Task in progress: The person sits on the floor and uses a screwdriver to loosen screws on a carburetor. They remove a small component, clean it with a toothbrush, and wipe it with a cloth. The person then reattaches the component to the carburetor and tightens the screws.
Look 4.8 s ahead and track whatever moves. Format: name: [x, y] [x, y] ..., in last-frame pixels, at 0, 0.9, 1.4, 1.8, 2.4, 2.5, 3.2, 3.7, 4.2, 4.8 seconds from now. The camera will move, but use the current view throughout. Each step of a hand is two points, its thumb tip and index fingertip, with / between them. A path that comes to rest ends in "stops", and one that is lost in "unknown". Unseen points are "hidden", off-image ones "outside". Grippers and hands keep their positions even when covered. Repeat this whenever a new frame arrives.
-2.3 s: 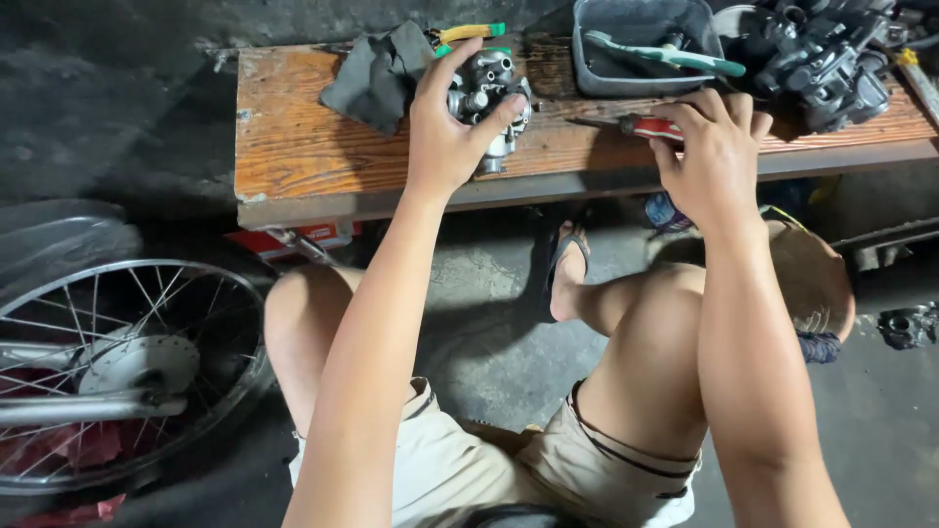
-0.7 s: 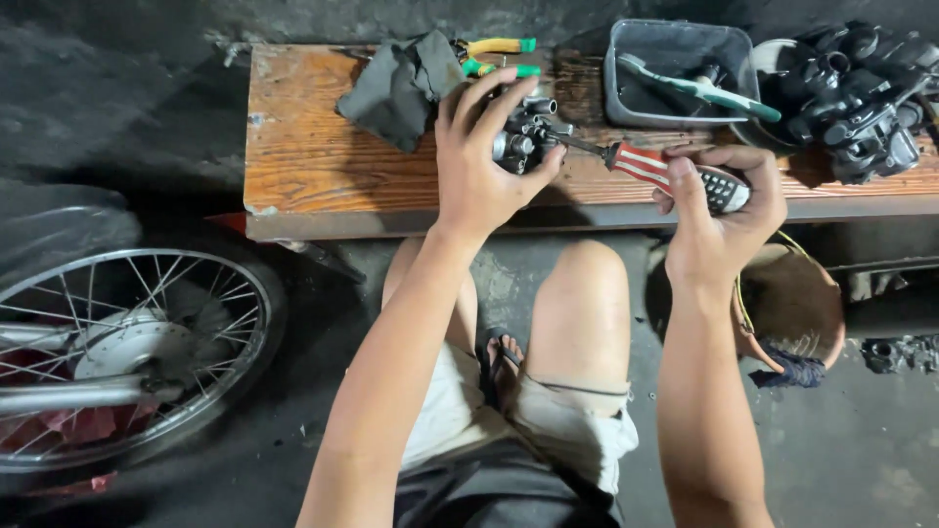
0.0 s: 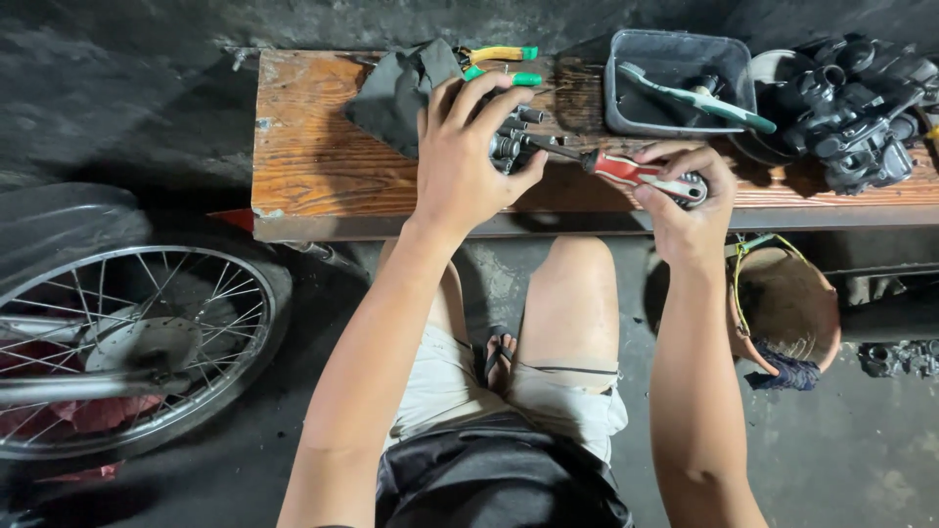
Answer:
gray metal carburetor: [499, 132] [488, 129] [485, 132] [484, 127] [481, 131] [481, 131] [479, 130] [484, 135] [480, 130] [475, 120]
stars-and-stripes screwdriver: [624, 172] [607, 156] [605, 158] [601, 157] [597, 152] [598, 153] [600, 149] [601, 149] [598, 143] [593, 146]
left hand: [540, 152]/[528, 97] [523, 147]/[517, 92] [519, 149]/[514, 93] [519, 153]/[511, 92] [516, 149]/[511, 94] [516, 151]/[513, 94] [517, 150]/[503, 92] [522, 153]/[515, 97] [512, 147]/[503, 99] [506, 138]/[500, 88]
right hand: [639, 196]/[672, 182] [674, 145]/[665, 143] [669, 162]/[668, 134] [659, 192]/[658, 137] [663, 180]/[669, 133] [662, 188]/[669, 134] [665, 149]/[658, 147] [662, 170]/[660, 133] [668, 132]/[657, 150] [669, 140]/[642, 130]

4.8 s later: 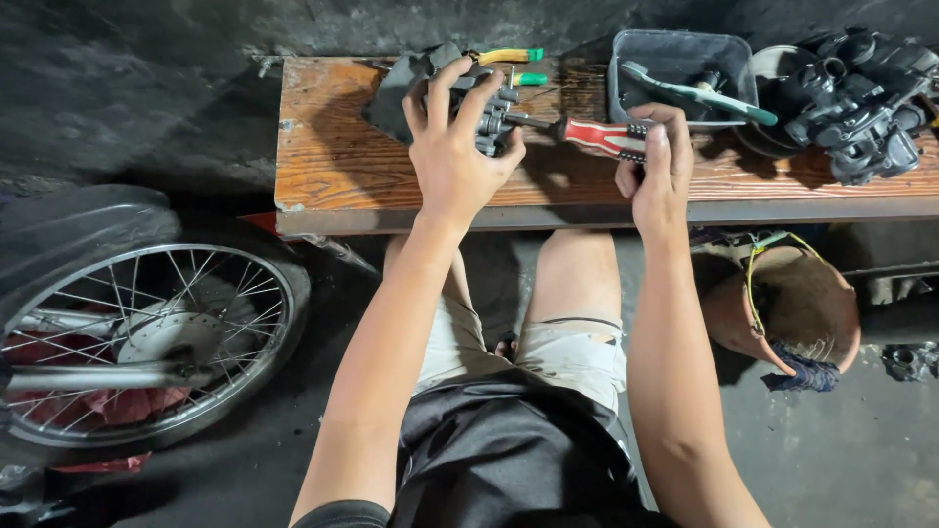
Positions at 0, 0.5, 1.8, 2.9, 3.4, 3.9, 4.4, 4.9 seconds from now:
gray metal carburetor: [478, 111] [479, 112] [452, 101] [464, 98] [463, 98] [464, 99] stops
left hand: [508, 129]/[500, 80] [509, 127]/[501, 80] [482, 110]/[449, 64] [500, 116]/[467, 66] [497, 115]/[465, 64] [485, 103]/[469, 63] [488, 103]/[472, 64] [469, 94]/[475, 63]
right hand: [661, 126]/[636, 119] [639, 157]/[642, 123] [642, 136]/[634, 121] [629, 128]/[628, 116] [628, 148]/[633, 122] [612, 155]/[644, 104] [637, 156]/[647, 99] [636, 155]/[650, 93]

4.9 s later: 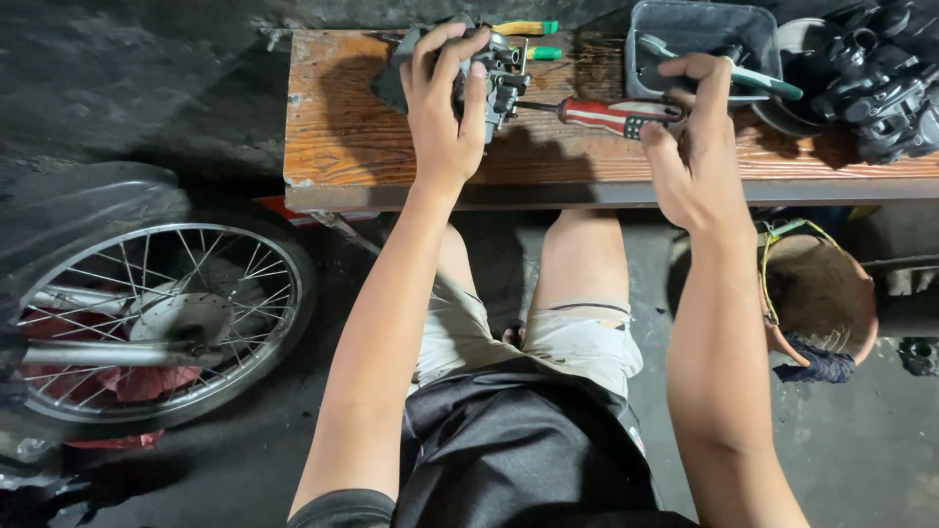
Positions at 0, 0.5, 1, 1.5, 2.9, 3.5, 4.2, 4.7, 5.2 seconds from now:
stars-and-stripes screwdriver: [593, 113] [592, 114] [595, 111] [593, 118] [595, 122] [596, 115] [599, 115] [633, 135] [625, 134]
left hand: [481, 71]/[488, 38] [474, 74]/[486, 40] [475, 75]/[484, 40] [514, 106]/[489, 41] [517, 106]/[496, 46] [517, 105]/[492, 42] [516, 107]/[492, 43] [518, 106]/[491, 38] [523, 111]/[490, 38]
right hand: [657, 134]/[673, 66] [650, 141]/[666, 50] [658, 104]/[659, 80] [661, 115]/[654, 85] [661, 105]/[652, 119] [639, 126]/[652, 101] [644, 114]/[648, 99] [682, 134]/[678, 117] [655, 132]/[663, 117]

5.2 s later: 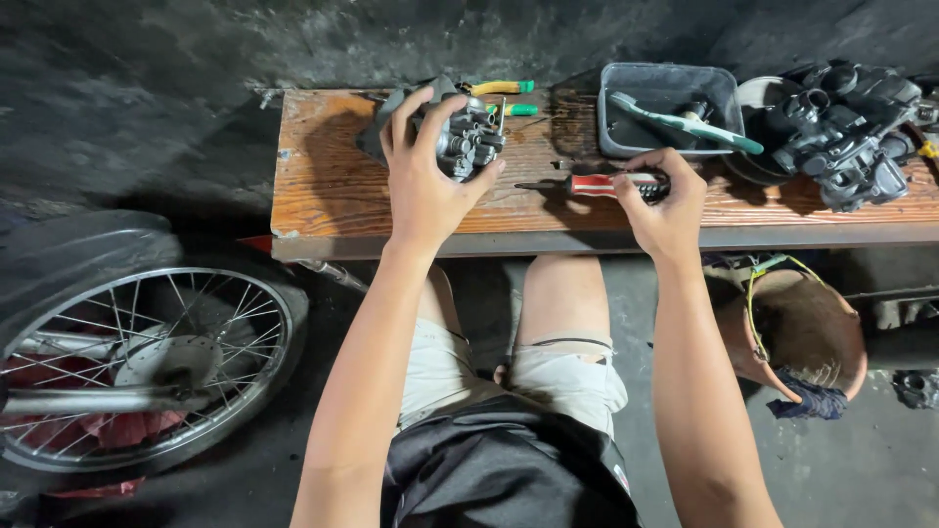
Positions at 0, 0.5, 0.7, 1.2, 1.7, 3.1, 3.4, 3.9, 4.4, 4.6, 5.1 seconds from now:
gray metal carburetor: [462, 138] [479, 155] [468, 160] [478, 169] [483, 172] stops
stars-and-stripes screwdriver: [594, 185] [602, 184] [598, 183] [596, 181] [592, 180] [573, 183] [604, 161] stops
left hand: [497, 166]/[464, 104] [503, 182]/[492, 133] [490, 189]/[477, 139] [496, 216]/[503, 162] [512, 190]/[482, 141] [508, 216]/[477, 146] stops
right hand: [622, 184]/[628, 170] [621, 183]/[628, 172] [621, 183]/[626, 172] [611, 184]/[617, 170] [612, 184]/[616, 173] [602, 182]/[597, 170] [590, 170]/[585, 165] [580, 168]/[572, 166] [533, 166]/[532, 158] [538, 171]/[535, 153] [529, 179]/[530, 172]

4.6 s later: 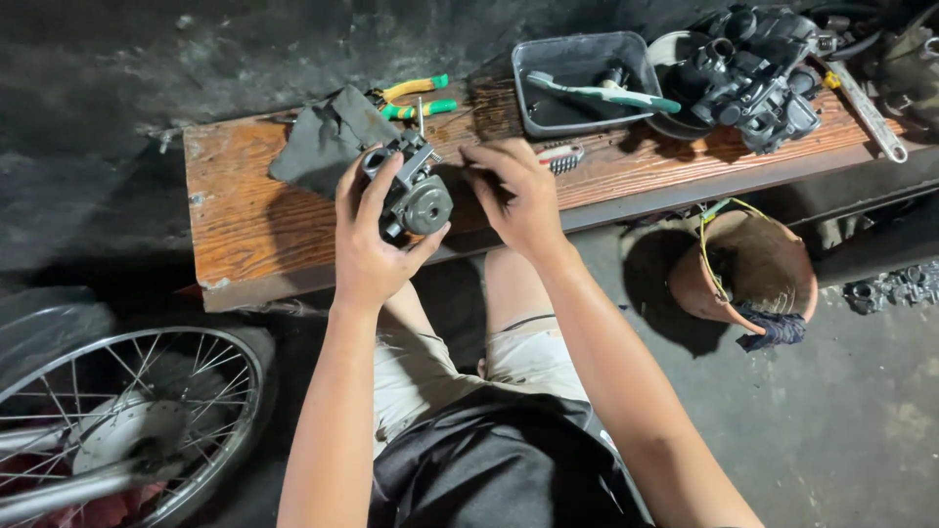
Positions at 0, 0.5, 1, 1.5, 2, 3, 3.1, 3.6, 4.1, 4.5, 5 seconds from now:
gray metal carburetor: [409, 191] [412, 184] [408, 180] [404, 182] [403, 187] [406, 185] [406, 184] [409, 181] [404, 186] [345, 180] [392, 183]
small screw: hidden hidden hidden [453, 201] [453, 200] [452, 197] [452, 197] [454, 195] [457, 195] [459, 189] [455, 176]
left hand: [451, 219]/[400, 159] [452, 218]/[402, 159] [450, 215]/[400, 160] [451, 215]/[395, 159] [449, 216]/[394, 161] [447, 221]/[393, 157] [450, 221]/[365, 149] [451, 218]/[367, 148] [454, 216]/[369, 157] [403, 200]/[290, 167] [441, 213]/[352, 158]
right hand: [472, 169]/[464, 153] [464, 180]/[463, 173] [463, 186]/[463, 182] [458, 206]/[460, 198] [458, 204]/[459, 199] [459, 206]/[459, 197] [461, 204]/[459, 197] [460, 202]/[462, 196] [461, 200]/[461, 194] [463, 192]/[467, 185] [464, 165]/[469, 156]

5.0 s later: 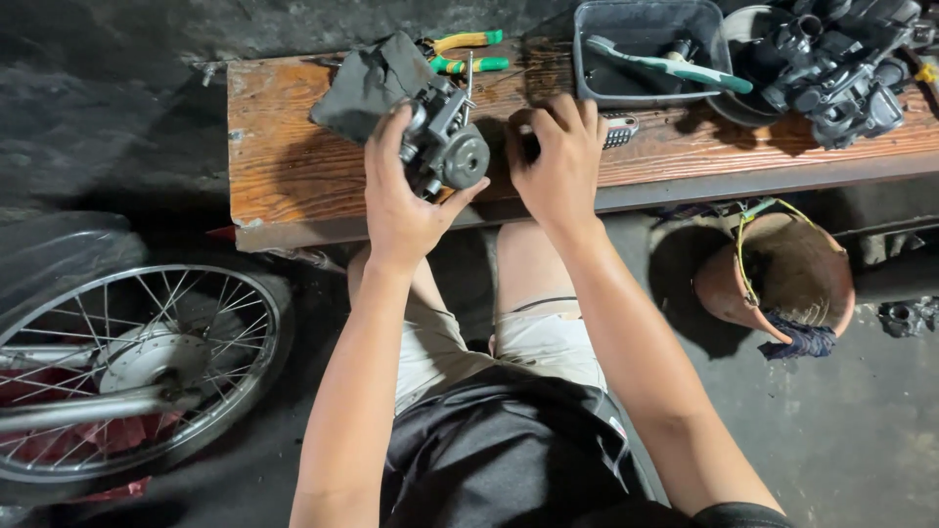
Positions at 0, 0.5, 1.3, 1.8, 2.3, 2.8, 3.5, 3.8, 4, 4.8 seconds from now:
gray metal carburetor: [445, 141] [448, 141] [487, 121] stops
stars-and-stripes screwdriver: [613, 133] [580, 140] [629, 140] [649, 118] stops
green and white toothbrush: [669, 66] [669, 66] [669, 66] [669, 66] [669, 78] [681, 76] [719, 46] [696, 58] [722, 69] [709, 88]
small black carburetor component: hidden hidden hidden hidden hidden [638, 64] [628, 56] [627, 53] [634, 47] [614, 60]
left hand: [486, 180]/[404, 111] [491, 179]/[410, 107] [608, 71]/[609, 47] [613, 74]/[608, 67] [609, 68]/[606, 74] [644, 70]/[639, 58] [629, 74]/[632, 41] [630, 77]/[626, 41] [634, 75]/[630, 43] [626, 79]/[633, 39]
right hand: [515, 131]/[522, 122] [643, 110]/[647, 87] [678, 126]/[690, 98] [672, 126]/[691, 90] [684, 95]/[688, 79] [700, 101]/[698, 84] [708, 106]/[729, 76] [708, 122]/[721, 98] [732, 122]/[749, 111] [746, 113]/[746, 96]

